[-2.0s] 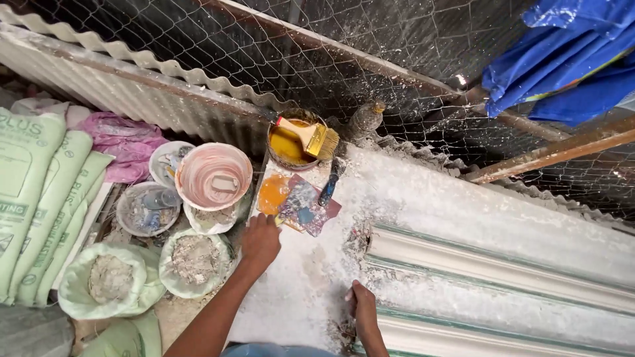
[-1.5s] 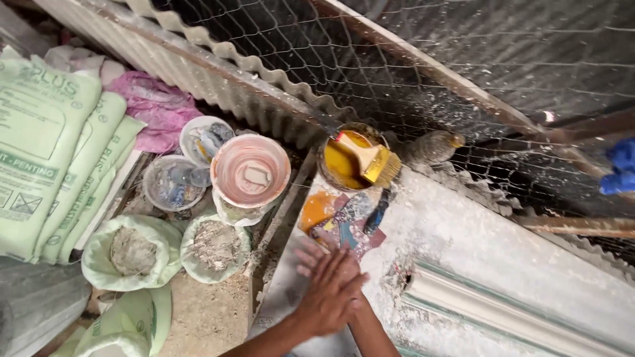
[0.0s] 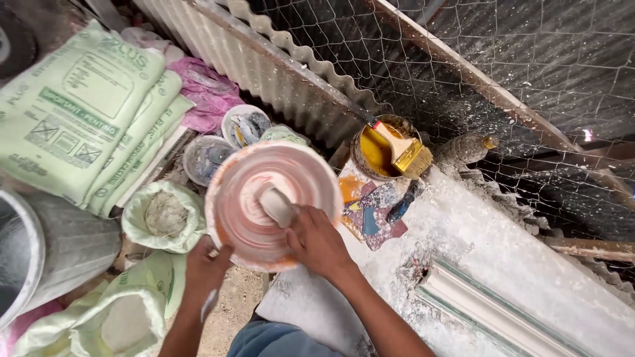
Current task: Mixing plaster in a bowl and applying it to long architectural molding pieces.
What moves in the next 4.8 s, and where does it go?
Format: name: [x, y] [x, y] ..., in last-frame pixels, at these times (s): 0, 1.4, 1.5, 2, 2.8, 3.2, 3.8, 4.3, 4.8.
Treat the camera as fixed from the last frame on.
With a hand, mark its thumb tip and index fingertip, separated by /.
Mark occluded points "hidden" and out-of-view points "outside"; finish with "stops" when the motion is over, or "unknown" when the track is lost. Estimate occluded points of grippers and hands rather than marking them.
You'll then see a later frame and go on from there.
orange plastic bucket with plaster residue: [273, 205] [322, 271] [322, 271] [364, 293] [328, 293] [326, 295] [319, 297] [311, 297] [310, 301]
putty knife with purple and yellow handle: [357, 199] [357, 199] [357, 199] [370, 199] [312, 276] [316, 243] [289, 275] [280, 264] hidden
small gray plastic scoop: [277, 206] [422, 218] stops
left hand: [230, 244]/[223, 254] [257, 276]/[249, 265] [251, 222]/[257, 238] [356, 217]/[364, 199] [310, 302]/[303, 284] [322, 261]/[319, 244] [314, 254]/[317, 256] [305, 266]/[307, 265] [327, 255]/[324, 258]
right hand: [289, 232]/[292, 206] [420, 233]/[433, 223] [388, 267]/[396, 248] [416, 314]/[422, 280] [356, 271]/[333, 248] [348, 278]/[322, 259] [339, 291]/[310, 274] [324, 288]/[297, 268] [327, 284]/[303, 264]

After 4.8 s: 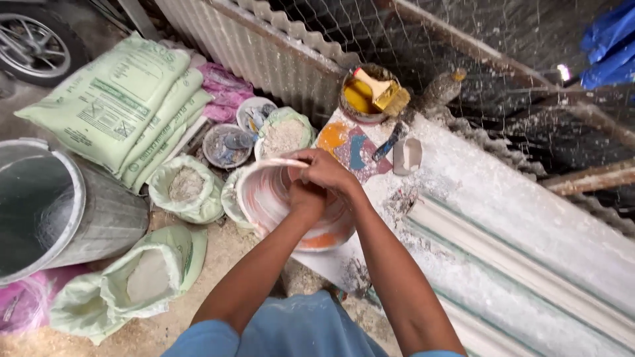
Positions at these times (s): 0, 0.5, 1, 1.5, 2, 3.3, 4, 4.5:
orange plastic bucket with plaster residue: [295, 205] [292, 206] [292, 204] [286, 199] [278, 197] [274, 203] [297, 214] [294, 209]
left hand: [319, 191]/[317, 196] [326, 200]/[326, 201] [312, 225]/[311, 228] [300, 208]/[297, 211] [282, 208]/[281, 214] [271, 245]/[274, 245] [279, 230]/[277, 232] [280, 236]/[277, 239]
right hand: [306, 179]/[285, 163] [302, 181]/[284, 164] [303, 178]/[284, 159] [291, 174]/[277, 150] [285, 173]/[277, 152] [267, 206]/[245, 176] [274, 198]/[263, 183] [264, 186]/[256, 180]

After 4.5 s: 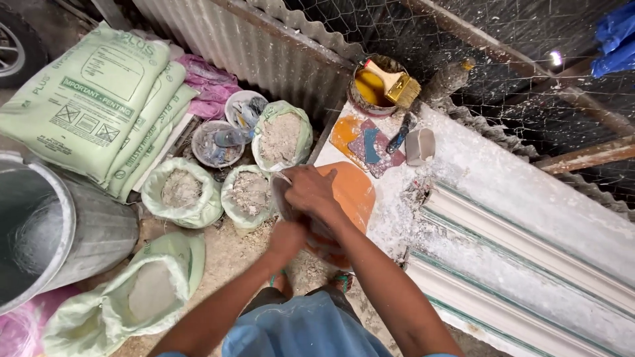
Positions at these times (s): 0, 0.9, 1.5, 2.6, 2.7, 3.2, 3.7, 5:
orange plastic bucket with plaster residue: [325, 210] [329, 207] [326, 207] [337, 199] [335, 199] [341, 196] [342, 194] [341, 202]
putty knife with purple and yellow handle: hidden hidden hidden [317, 138] [333, 136] [313, 169] hidden [380, 212]
left hand: [302, 236]/[299, 240] [289, 228]/[289, 235] [316, 258]/[315, 260] [315, 153]/[311, 156] [332, 152]/[332, 155] [318, 159]/[312, 160] [373, 183]/[365, 190] [370, 221]/[365, 218]
right hand: [298, 190]/[285, 183] [296, 191]/[282, 185] [306, 195]/[289, 177] [359, 177]/[349, 148] [358, 177]/[348, 153] [365, 180]/[365, 148] [374, 169]/[370, 155] [404, 180]/[394, 173]

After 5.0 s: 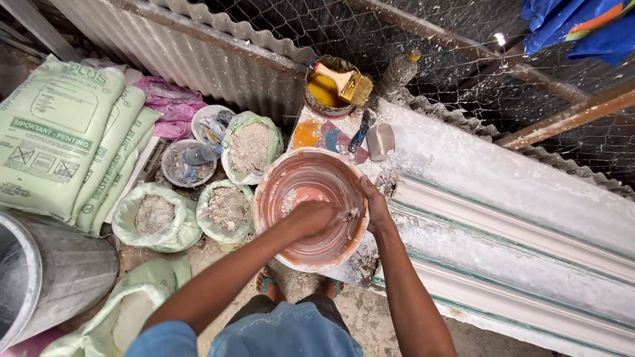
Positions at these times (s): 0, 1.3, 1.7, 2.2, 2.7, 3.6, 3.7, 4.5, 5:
orange plastic bucket with plaster residue: [311, 209] [307, 223] [303, 229] [305, 224] [302, 217] [301, 230] [299, 225] [307, 229] [314, 241]
putty knife with purple and yellow handle: [342, 216] [343, 232] [340, 204] [318, 195] [334, 208] [332, 193] [333, 213] [345, 214] [340, 259]
left hand: [332, 227]/[329, 225] [337, 237]/[330, 234] [333, 221]/[324, 222] [311, 208]/[308, 204] [336, 221]/[327, 221] [323, 205]/[316, 207] [332, 223]/[324, 224] [340, 227]/[333, 230] [337, 264]/[329, 259]
right hand: [367, 179]/[358, 173] [358, 179]/[352, 174] [352, 180]/[344, 176] [374, 191]/[358, 189] [356, 190]/[351, 184] [341, 177]/[333, 174] [337, 173]/[329, 170] [367, 195]/[358, 185] [351, 177]/[341, 171]

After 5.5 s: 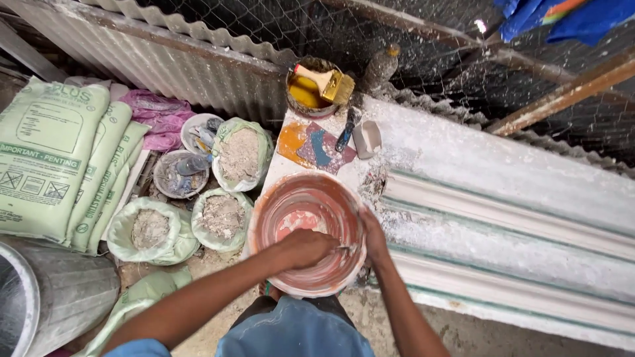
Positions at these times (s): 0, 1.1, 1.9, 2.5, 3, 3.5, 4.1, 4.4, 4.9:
orange plastic bucket with plaster residue: [308, 234] [308, 236] [305, 242] [289, 229] [282, 228] [277, 225] [273, 224] stops
putty knife with purple and yellow handle: [340, 249] [328, 226] [319, 255] [327, 263] [303, 256] [317, 288] [261, 301] [243, 269] [217, 221]
left hand: [326, 258]/[329, 257] [317, 241]/[318, 241] [310, 253]/[310, 253] [333, 237]/[329, 238] [310, 228]/[304, 230] [329, 257]/[325, 266] [290, 258]/[285, 256] [278, 247]/[276, 252] [254, 201]/[259, 199]
right hand: [355, 205]/[354, 200] [357, 170]/[343, 169] [345, 196]/[341, 186] [307, 203]/[299, 192] [300, 196]/[292, 186] [278, 192]/[274, 185] [300, 190]/[280, 164] [293, 194]/[273, 176] [275, 182]/[259, 170]

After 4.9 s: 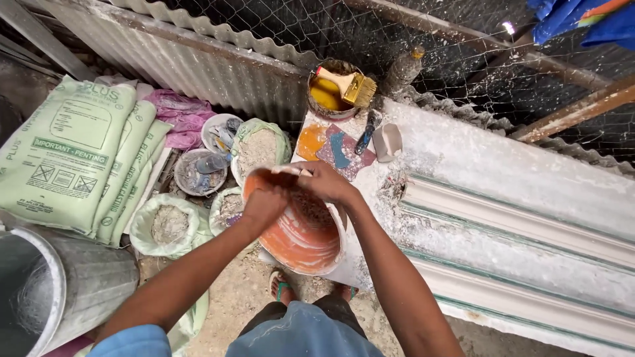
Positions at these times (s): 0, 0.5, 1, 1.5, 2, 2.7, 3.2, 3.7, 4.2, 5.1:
orange plastic bucket with plaster residue: [294, 219] [294, 220] [295, 221] [293, 223] [304, 219] [332, 242] [317, 209] [321, 205] [309, 205] [299, 207]
putty knife with purple and yellow handle: [237, 218] hidden hidden hidden hidden hidden [357, 231] hidden hidden hidden
left hand: [274, 200]/[278, 199] [294, 238]/[296, 239] [302, 216]/[298, 222] [303, 224]/[299, 225] [310, 199]/[306, 205] [339, 250]/[338, 257] [347, 205]/[342, 210] [341, 225]/[339, 228] [320, 230]/[321, 226] [283, 231]/[280, 227]
right hand: [297, 182]/[281, 169] [301, 185]/[287, 167] [304, 189]/[289, 169] [304, 190]/[298, 172] [330, 182]/[323, 160] [356, 206]/[376, 175] [335, 199]/[320, 182] [330, 185]/[317, 166] [319, 182]/[309, 164] [289, 209]/[275, 190]

